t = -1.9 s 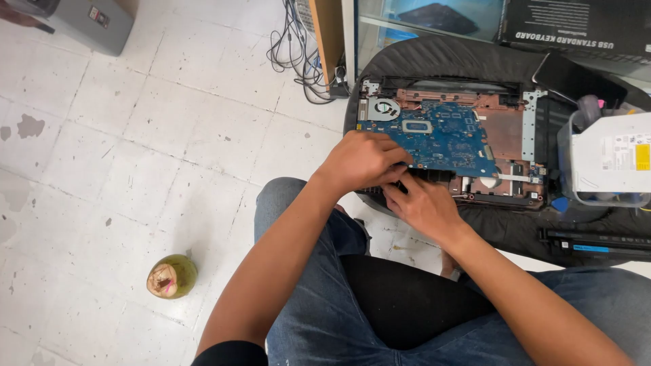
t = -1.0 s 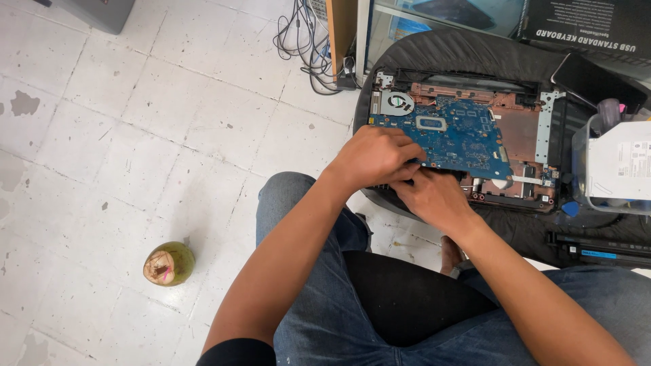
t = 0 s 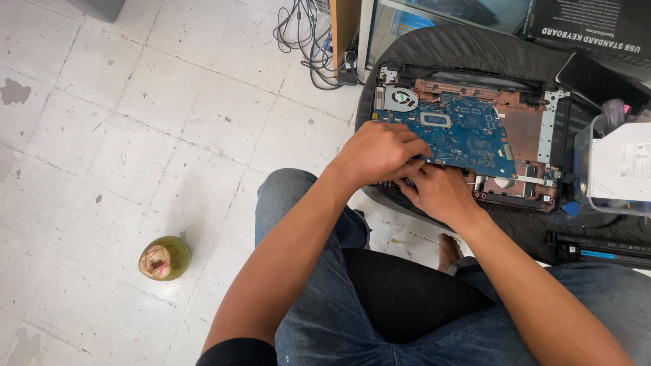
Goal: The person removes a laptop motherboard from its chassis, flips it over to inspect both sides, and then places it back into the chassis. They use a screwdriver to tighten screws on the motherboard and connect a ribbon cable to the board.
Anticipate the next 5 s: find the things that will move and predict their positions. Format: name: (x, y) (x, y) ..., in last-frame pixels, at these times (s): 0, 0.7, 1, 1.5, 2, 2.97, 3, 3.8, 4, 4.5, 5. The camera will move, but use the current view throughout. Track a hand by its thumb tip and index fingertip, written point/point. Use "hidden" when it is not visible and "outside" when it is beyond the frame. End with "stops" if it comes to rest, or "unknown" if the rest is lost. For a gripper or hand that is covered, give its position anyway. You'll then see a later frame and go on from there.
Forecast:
blue laptop motherboard with fan: (453, 130) (456, 127) (452, 129) (442, 127) (438, 125) stops
left hand: (423, 161)/(423, 151) (428, 150)/(418, 140) (417, 156)/(409, 143) (362, 194)/(357, 175) (367, 204)/(366, 170) (366, 199)/(367, 171) (365, 199)/(367, 170) (354, 193)/(356, 167) (353, 194)/(357, 170) (354, 181)/(356, 167) (363, 179)/(353, 153)
right hand: (401, 181)/(410, 177) (401, 181)/(403, 173) (402, 183)/(405, 172) (396, 179)/(391, 166) (397, 179)/(394, 156) (395, 182)/(390, 158) stops

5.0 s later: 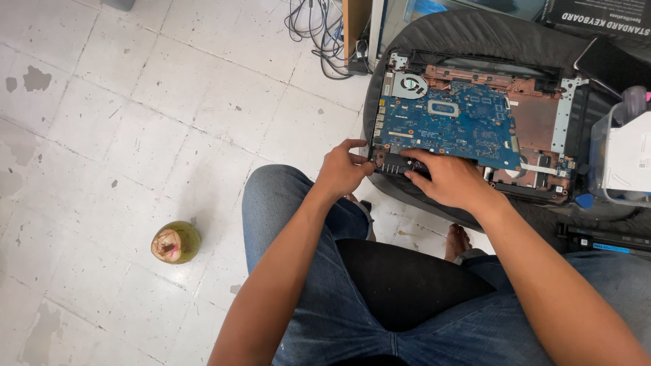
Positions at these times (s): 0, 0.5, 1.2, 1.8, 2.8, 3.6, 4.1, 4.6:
blue laptop motherboard with fan: (453, 120) (457, 120) (457, 122) (456, 122) (451, 114) (441, 125) (500, 113) (496, 100)
small red-handled screwdriver: hidden hidden hidden hidden (535, 190) (493, 218) (498, 227) (536, 223)
left hand: (375, 172)/(365, 146) (378, 165)/(366, 144) (382, 162)/(370, 149) (388, 149)/(401, 128) (388, 141)/(369, 109) (393, 96)/(369, 58) (511, 60)/outside (420, 81)/(444, 61)
right hand: (410, 177)/(402, 155) (425, 174)/(416, 156) (425, 175)/(424, 160) (422, 174)/(420, 161) (509, 119)/(511, 135) (485, 148)/(475, 159) (502, 149)/(468, 165) (551, 148)/(536, 154)

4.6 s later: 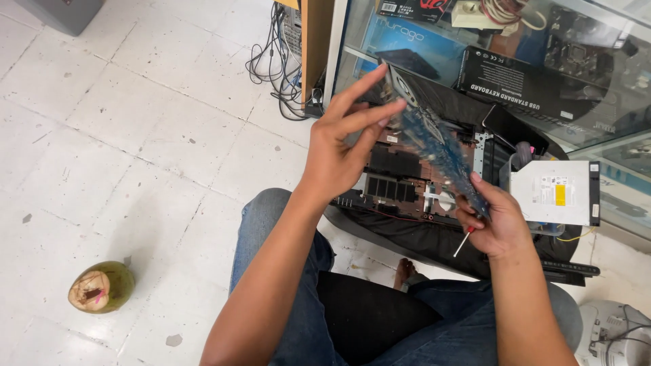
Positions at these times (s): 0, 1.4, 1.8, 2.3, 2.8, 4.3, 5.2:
blue laptop motherboard with fan: (432, 137) (420, 150) (408, 148) (438, 148) (460, 144) (472, 135) (499, 138)
small red-handled screwdriver: (467, 236) (469, 249) (462, 250) (458, 252) (452, 258) (444, 263) (408, 276)
left hand: (381, 118)/(399, 104) (355, 109)/(361, 123) (363, 117)/(362, 139) (394, 131)/(397, 114) (396, 134)/(399, 113) (411, 144)/(412, 114) (427, 178)/(421, 143)
right hand: (472, 177)/(463, 182) (474, 185)/(474, 198) (462, 188)/(463, 198) (461, 190)/(431, 201) (457, 192)/(420, 204) (448, 196)/(439, 217) (438, 197)/(416, 234)

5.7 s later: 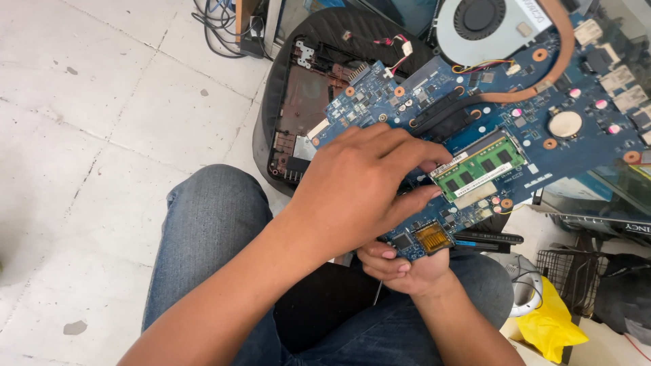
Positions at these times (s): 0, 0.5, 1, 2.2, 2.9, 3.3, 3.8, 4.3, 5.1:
blue laptop motherboard with fan: (480, 127) (488, 131) (483, 137) (442, 135) (464, 176) (458, 166) (445, 159) (447, 173) (458, 182)
small red-handled screwdriver: (378, 292) (382, 295) (376, 296) hidden (368, 312) (367, 315) (361, 307) (358, 306) (362, 302)
left hand: (434, 191)/(444, 157) (438, 199)/(449, 165) (435, 204)/(443, 173) (430, 220)/(430, 178) (445, 253)/(455, 236) (429, 237)/(445, 228) (406, 231)/(429, 217) (414, 248)/(429, 230) (450, 280)/(459, 256)
right hand: (424, 199)/(383, 239) (425, 200)/(377, 235) (379, 278)/(349, 309) (380, 182)/(358, 226) (369, 175)/(351, 199) (360, 186)/(348, 206) (358, 196)/(346, 214) (373, 213)/(362, 227) (386, 250)/(376, 261)

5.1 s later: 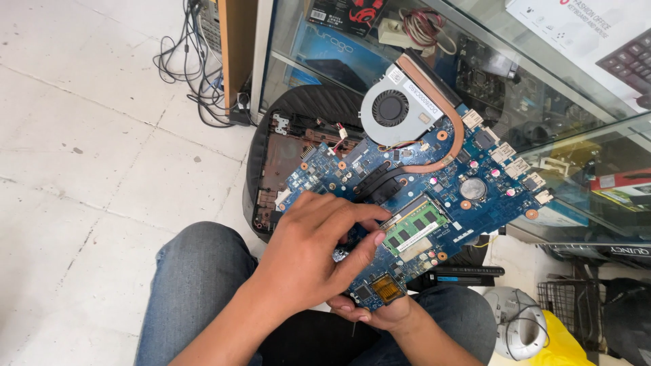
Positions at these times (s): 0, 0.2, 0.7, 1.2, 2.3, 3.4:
blue laptop motherboard with fan: (415, 191) (420, 188) (426, 191) (395, 184) (359, 195) (386, 203)
left hand: (379, 236)/(385, 217) (394, 247)/(390, 219) (432, 287)/(410, 221) (425, 283)/(397, 214) (253, 230)/(288, 194) (243, 257)/(309, 182)
right hand: (372, 273)/(365, 285) (373, 278)/(365, 289) (368, 298)/(361, 311) (396, 235)/(387, 251) (395, 246)/(400, 228) (439, 230)/(430, 211)

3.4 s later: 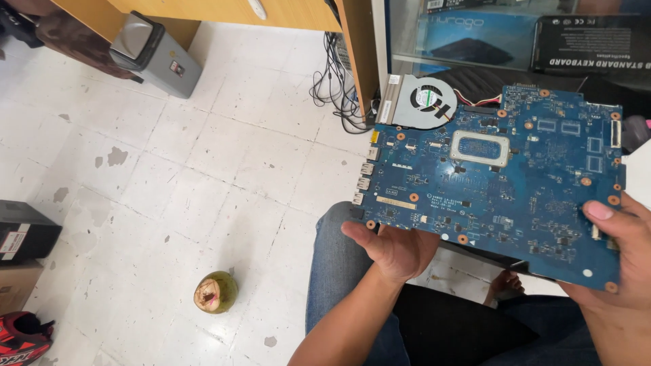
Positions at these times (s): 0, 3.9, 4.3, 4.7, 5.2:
blue laptop motherboard with fan: (498, 173) hidden hidden (562, 148) (559, 153)
left hand: (347, 226)/(407, 159) (422, 212)/(427, 204) (421, 209)/(423, 202) (421, 208)/(419, 199) (426, 204)/(416, 203)

